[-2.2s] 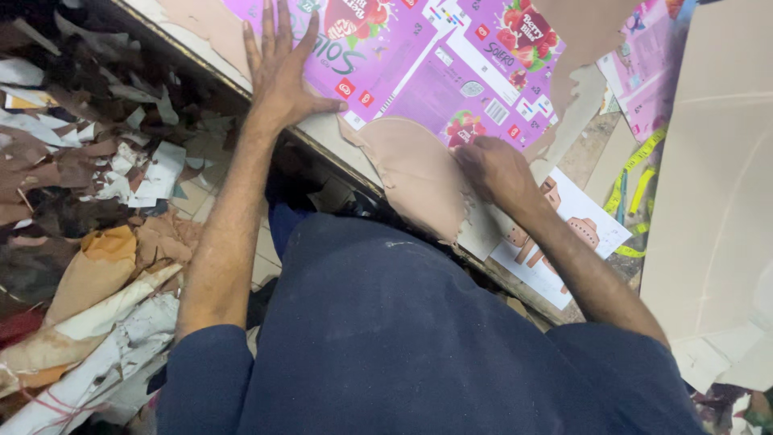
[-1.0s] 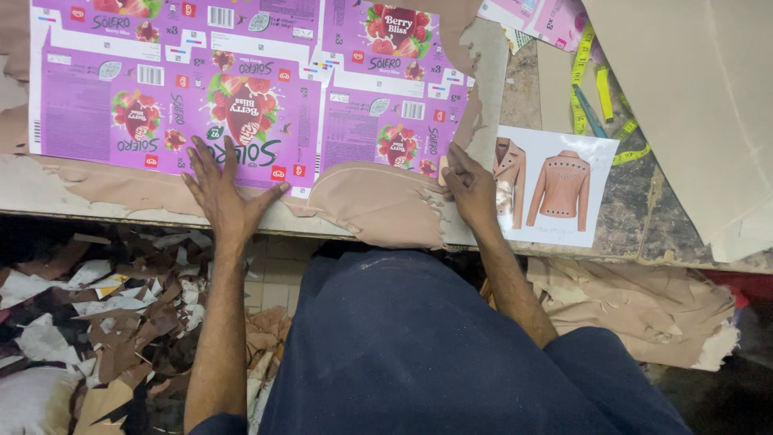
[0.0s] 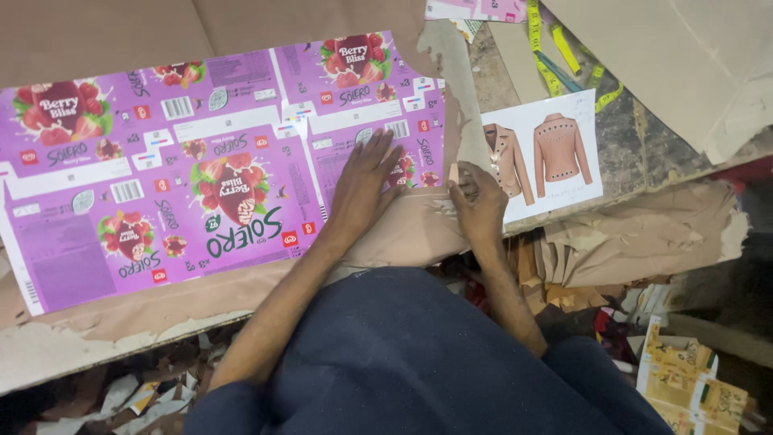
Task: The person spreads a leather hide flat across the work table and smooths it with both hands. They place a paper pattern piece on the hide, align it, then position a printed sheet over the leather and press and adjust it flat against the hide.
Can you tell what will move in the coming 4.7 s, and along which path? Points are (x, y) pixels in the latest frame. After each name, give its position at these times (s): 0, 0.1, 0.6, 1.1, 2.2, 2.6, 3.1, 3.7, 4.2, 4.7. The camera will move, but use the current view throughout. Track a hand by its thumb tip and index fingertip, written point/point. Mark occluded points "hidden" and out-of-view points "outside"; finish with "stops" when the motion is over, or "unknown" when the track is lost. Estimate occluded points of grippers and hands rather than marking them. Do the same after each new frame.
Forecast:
small piece of tailor's chalk: (454, 173) (450, 175) (446, 147) (449, 101) (443, 174) (445, 165) (443, 168) (442, 165) (441, 169) (449, 159)
left hand: (401, 189)/(398, 146) (419, 175)/(417, 125) (428, 176)/(434, 100) (431, 175)/(436, 100) (223, 195)/(211, 169) (92, 302)/(57, 289) (93, 293)/(51, 285) (95, 291)/(55, 286) (94, 293)/(56, 289) (131, 265)/(66, 262)
right hand: (452, 185)/(462, 163) (448, 188)/(458, 164) (442, 157)/(450, 136) (445, 113)/(453, 93) (444, 181)/(449, 169) (442, 164)/(449, 161) (441, 168)/(447, 163) (439, 164)/(446, 160) (438, 168)/(443, 161) (450, 160)/(454, 147)

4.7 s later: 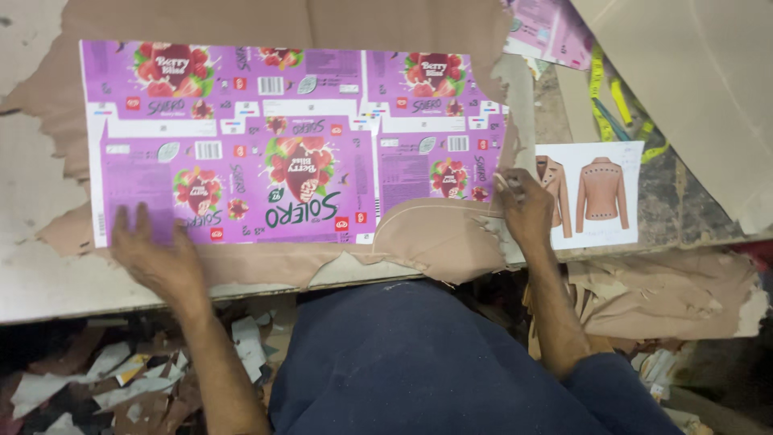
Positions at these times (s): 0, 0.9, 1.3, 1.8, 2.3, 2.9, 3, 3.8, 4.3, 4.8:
small piece of tailor's chalk: (499, 182) (482, 110) (475, 78) (473, 38) (475, 9) (480, 44) (478, 67) (474, 34) outside (476, 64)
left hand: (188, 223)/(135, 206) (479, 139)/(464, 82) stops
right hand: (499, 183)/(505, 172) (503, 110)/(503, 103) (475, 89)/(481, 78) (469, 41)/(477, 34) (466, 10)/outside (478, 52)/(485, 36) (476, 74)/(483, 59) (468, 37)/(474, 25) outside (470, 71)/(480, 56)

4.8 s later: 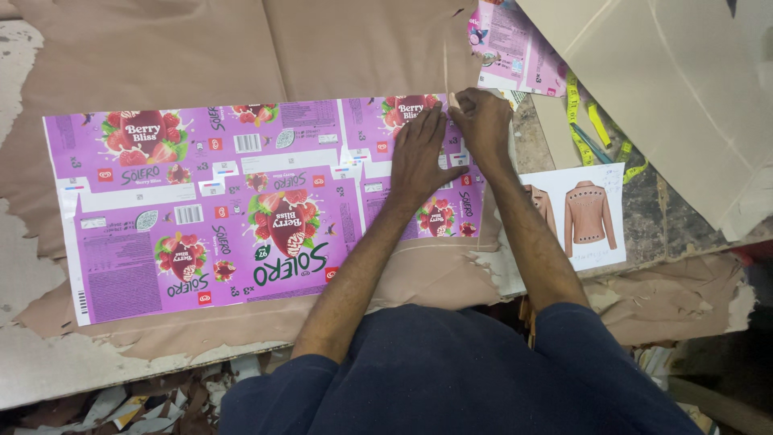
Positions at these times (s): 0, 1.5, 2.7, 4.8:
small piece of tailor's chalk: (453, 100) (462, 150) (386, 271) hidden
left hand: (464, 172)/(442, 114) (442, 148)/(438, 100) (141, 218)/(119, 206) unknown
right hand: (448, 107)/(457, 92) (471, 133)/(477, 130) (389, 271)/(392, 262) (109, 126)/(117, 126)

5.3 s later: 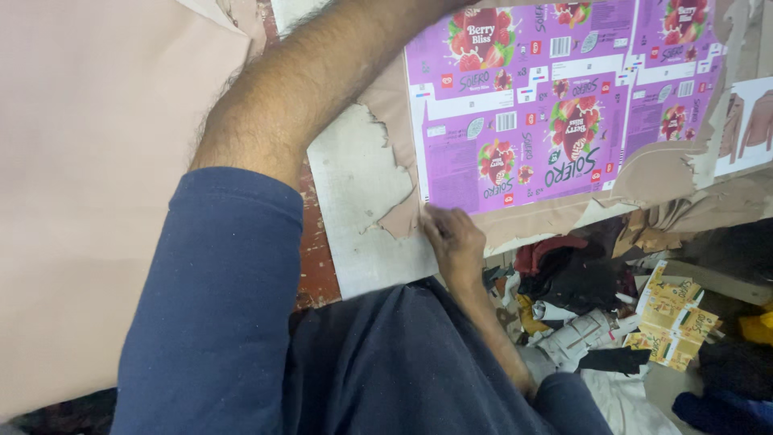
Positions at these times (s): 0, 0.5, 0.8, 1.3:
small piece of tailor's chalk: (426, 209) (455, 237) (422, 184) hidden
right hand: (426, 221)/(431, 207) (453, 252)/(464, 236) (420, 196)/(429, 177) (410, 126)/(421, 107)

